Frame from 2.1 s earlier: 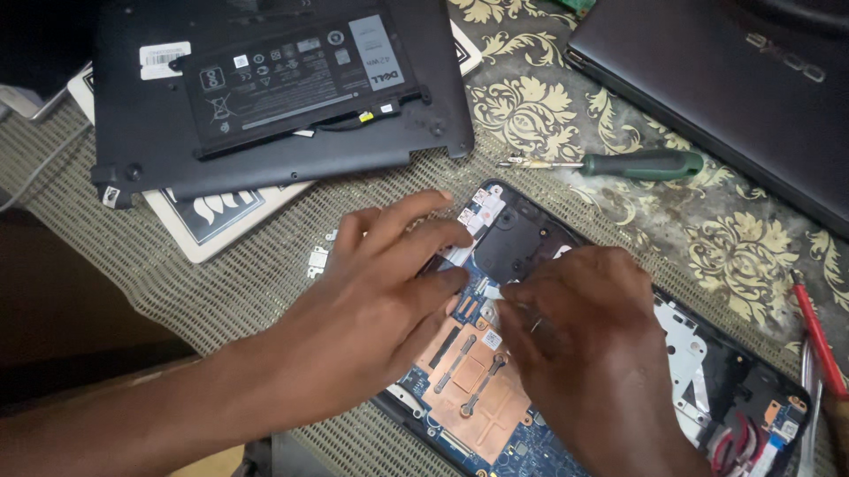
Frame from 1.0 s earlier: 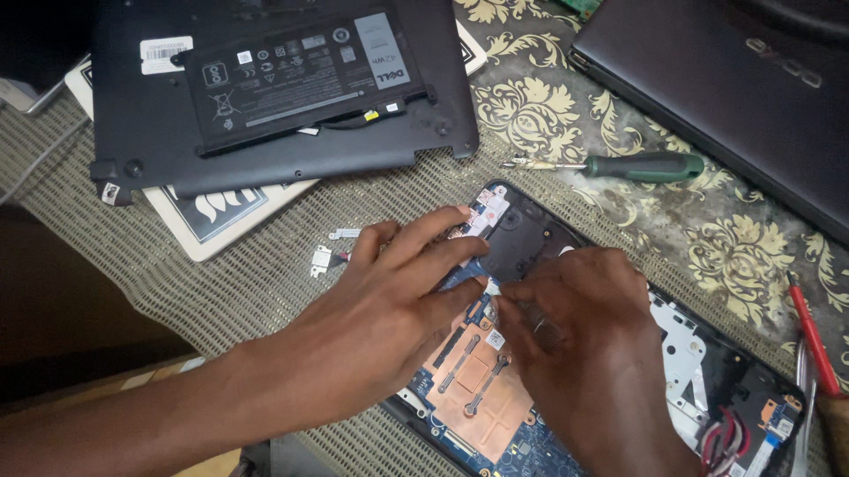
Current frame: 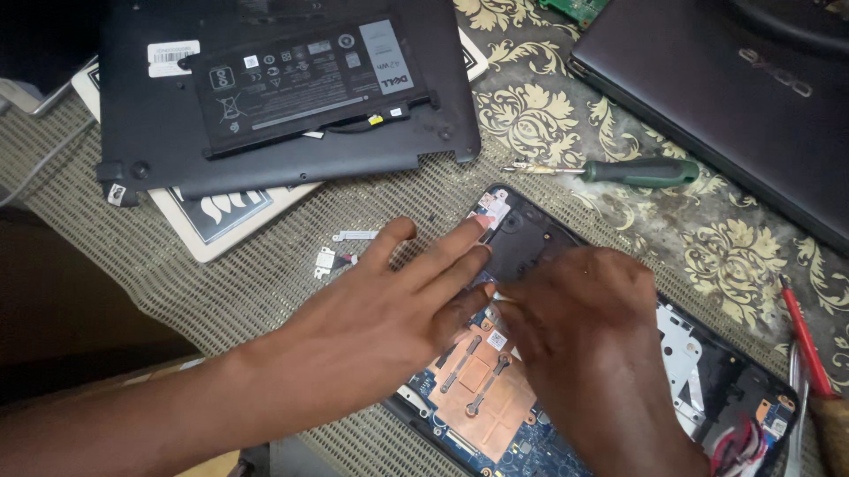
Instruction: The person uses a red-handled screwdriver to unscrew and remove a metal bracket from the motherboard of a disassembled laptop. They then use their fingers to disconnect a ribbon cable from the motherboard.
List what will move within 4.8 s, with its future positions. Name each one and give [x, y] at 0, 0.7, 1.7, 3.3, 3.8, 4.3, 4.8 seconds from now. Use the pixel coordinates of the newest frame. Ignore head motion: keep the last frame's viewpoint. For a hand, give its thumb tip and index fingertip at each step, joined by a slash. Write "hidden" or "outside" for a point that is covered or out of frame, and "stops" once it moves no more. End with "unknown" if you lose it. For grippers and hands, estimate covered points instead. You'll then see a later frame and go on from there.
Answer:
left hand: [421, 338]/[477, 288] [445, 345]/[477, 292] [484, 375]/[522, 298] [467, 391]/[482, 271] [486, 378]/[525, 254] [425, 448]/[455, 369] [473, 431]/[507, 405]
right hand: [507, 295]/[500, 301] [625, 319]/[599, 294] [530, 379]/[533, 311] [743, 445]/[792, 346] unknown

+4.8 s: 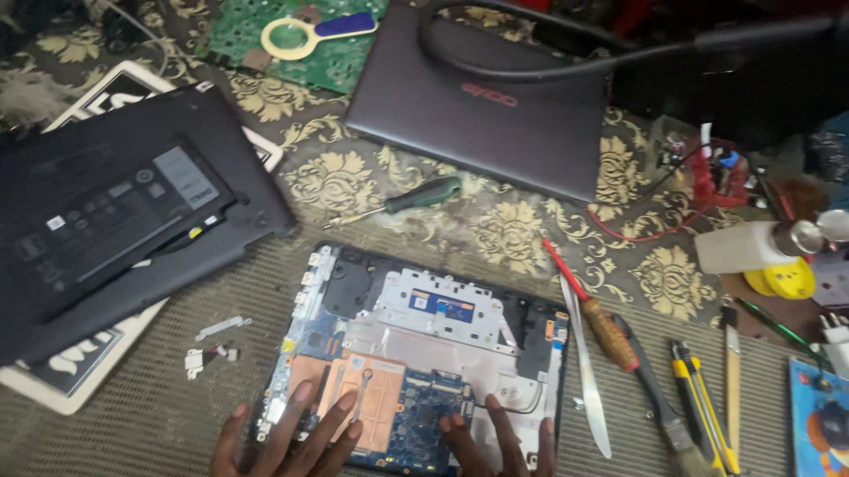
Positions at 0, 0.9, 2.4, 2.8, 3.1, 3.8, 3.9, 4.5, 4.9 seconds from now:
right hand: [467, 446]/[446, 420] [544, 410]/[551, 356] [483, 465]/outside [482, 463]/outside [488, 454]/[498, 466] [535, 444]/[547, 415] [525, 457]/[517, 449] outside/[518, 451] [502, 473]/outside

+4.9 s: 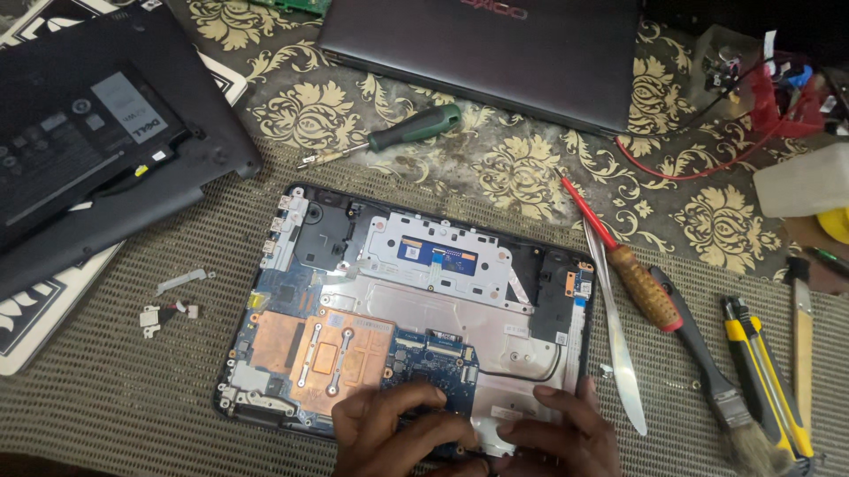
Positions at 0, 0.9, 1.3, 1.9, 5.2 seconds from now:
left hand: [482, 445]/[471, 447] [480, 433]/[473, 457] [476, 430]/[471, 452] [416, 401]/[435, 416] unknown
right hand: [510, 444]/[504, 469] [539, 436]/[526, 440] [521, 423]/[509, 433] [485, 386]/[478, 436] [468, 409]/[483, 430]

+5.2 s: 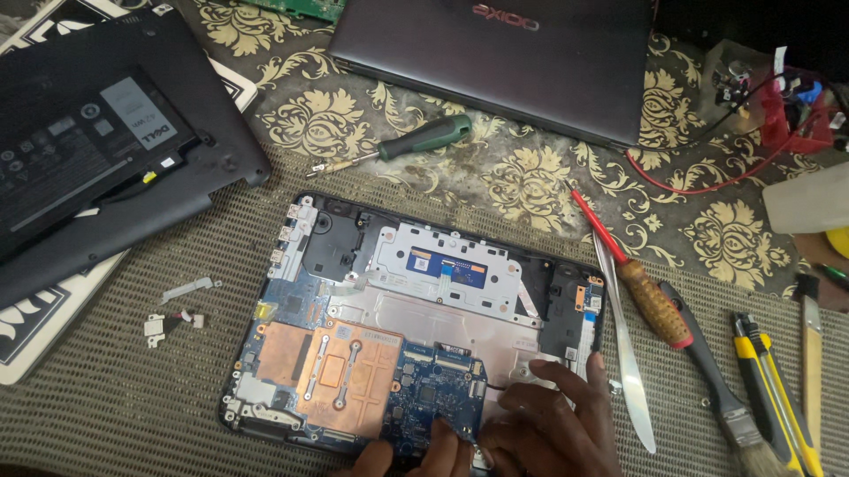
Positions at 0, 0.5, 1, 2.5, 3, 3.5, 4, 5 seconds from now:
right hand: [478, 427]/[493, 449] [477, 439]/[491, 448] [513, 447]/[519, 430] [497, 453]/[506, 456] [486, 456]/[497, 464] stops

